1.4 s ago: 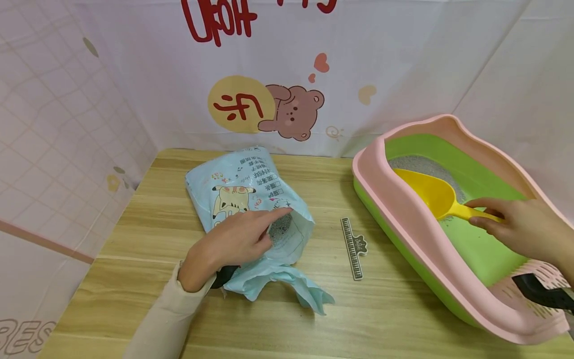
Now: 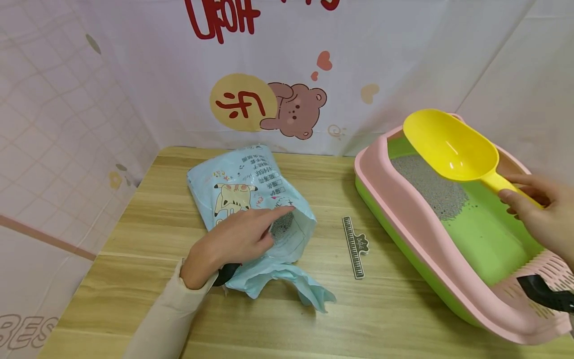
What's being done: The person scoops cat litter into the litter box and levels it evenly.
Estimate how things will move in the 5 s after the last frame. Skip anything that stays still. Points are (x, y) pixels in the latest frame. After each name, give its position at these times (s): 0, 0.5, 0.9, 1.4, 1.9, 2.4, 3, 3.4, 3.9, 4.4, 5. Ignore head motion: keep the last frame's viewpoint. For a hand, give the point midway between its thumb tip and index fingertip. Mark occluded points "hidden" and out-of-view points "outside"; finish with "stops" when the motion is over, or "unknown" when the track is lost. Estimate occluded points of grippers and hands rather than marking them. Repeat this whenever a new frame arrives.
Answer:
yellow plastic scoop: (463, 157) (436, 160) (407, 171) (385, 181) (366, 186) (351, 187) (336, 191) (336, 190) (333, 185) (331, 187) (328, 188)
right hand: (509, 184) (481, 192) (451, 201) (424, 212) (402, 216) (383, 216) (363, 220) (357, 214) (352, 207) (349, 208) (346, 209)

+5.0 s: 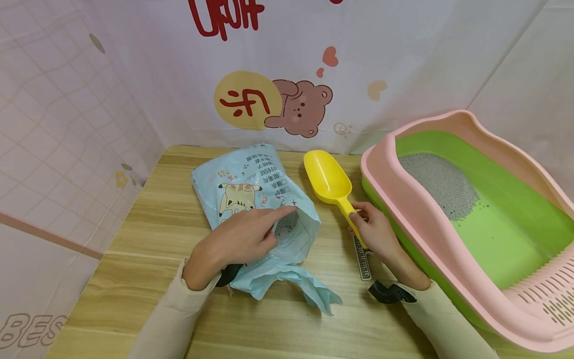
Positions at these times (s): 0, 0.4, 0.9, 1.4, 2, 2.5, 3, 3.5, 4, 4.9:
left hand: (284, 223) (284, 223) (285, 222) (286, 222) (287, 223) (286, 222) (286, 223) (286, 228) (272, 233) (242, 254)
right hand: (352, 209) (349, 211) (346, 215) (343, 219) (343, 220) (343, 220) (344, 220) (348, 218) (344, 210) (308, 216)

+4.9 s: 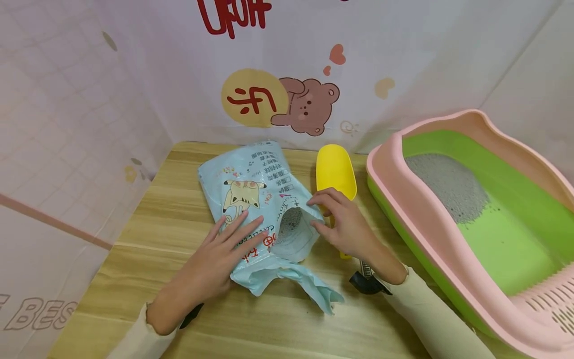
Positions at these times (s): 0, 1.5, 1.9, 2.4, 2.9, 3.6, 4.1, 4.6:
light blue cat litter bag: (262, 207) (261, 208) (259, 204) (258, 200) (255, 191) (254, 189) stops
left hand: (245, 250) (240, 257) (236, 250) (229, 244) (225, 222) (220, 224) (218, 216) (250, 219)
right hand: (310, 215) (320, 217) (316, 217) (317, 217) (317, 204) (309, 191) (311, 189) (309, 194)

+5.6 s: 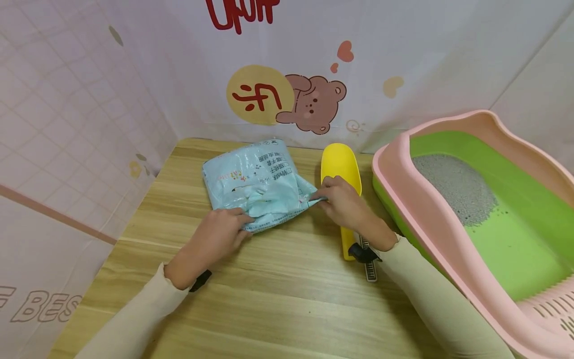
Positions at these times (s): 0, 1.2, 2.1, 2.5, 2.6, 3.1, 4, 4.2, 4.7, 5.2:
metal bag clip: (370, 267) (370, 267) (370, 267) (365, 243) (365, 242) (372, 246) (384, 273) (388, 280) (379, 259) (325, 245)
right hand: (316, 202) (324, 192) (379, 246) (379, 247) (380, 246) (380, 246) (380, 247) (381, 246) (379, 229) (343, 223)

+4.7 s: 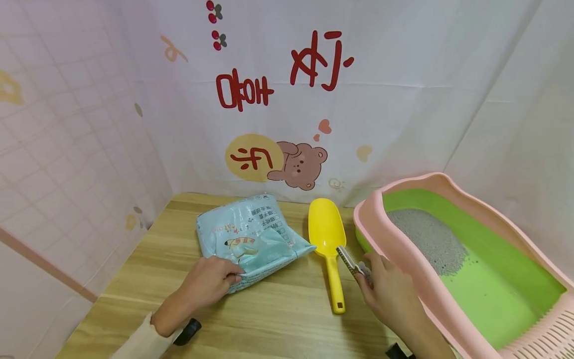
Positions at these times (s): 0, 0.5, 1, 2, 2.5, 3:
metal bag clip: (352, 266) (321, 258) (286, 261) (263, 270) (263, 270) hidden
right hand: (362, 271) (330, 265) (298, 264) (279, 266) (279, 267) unknown

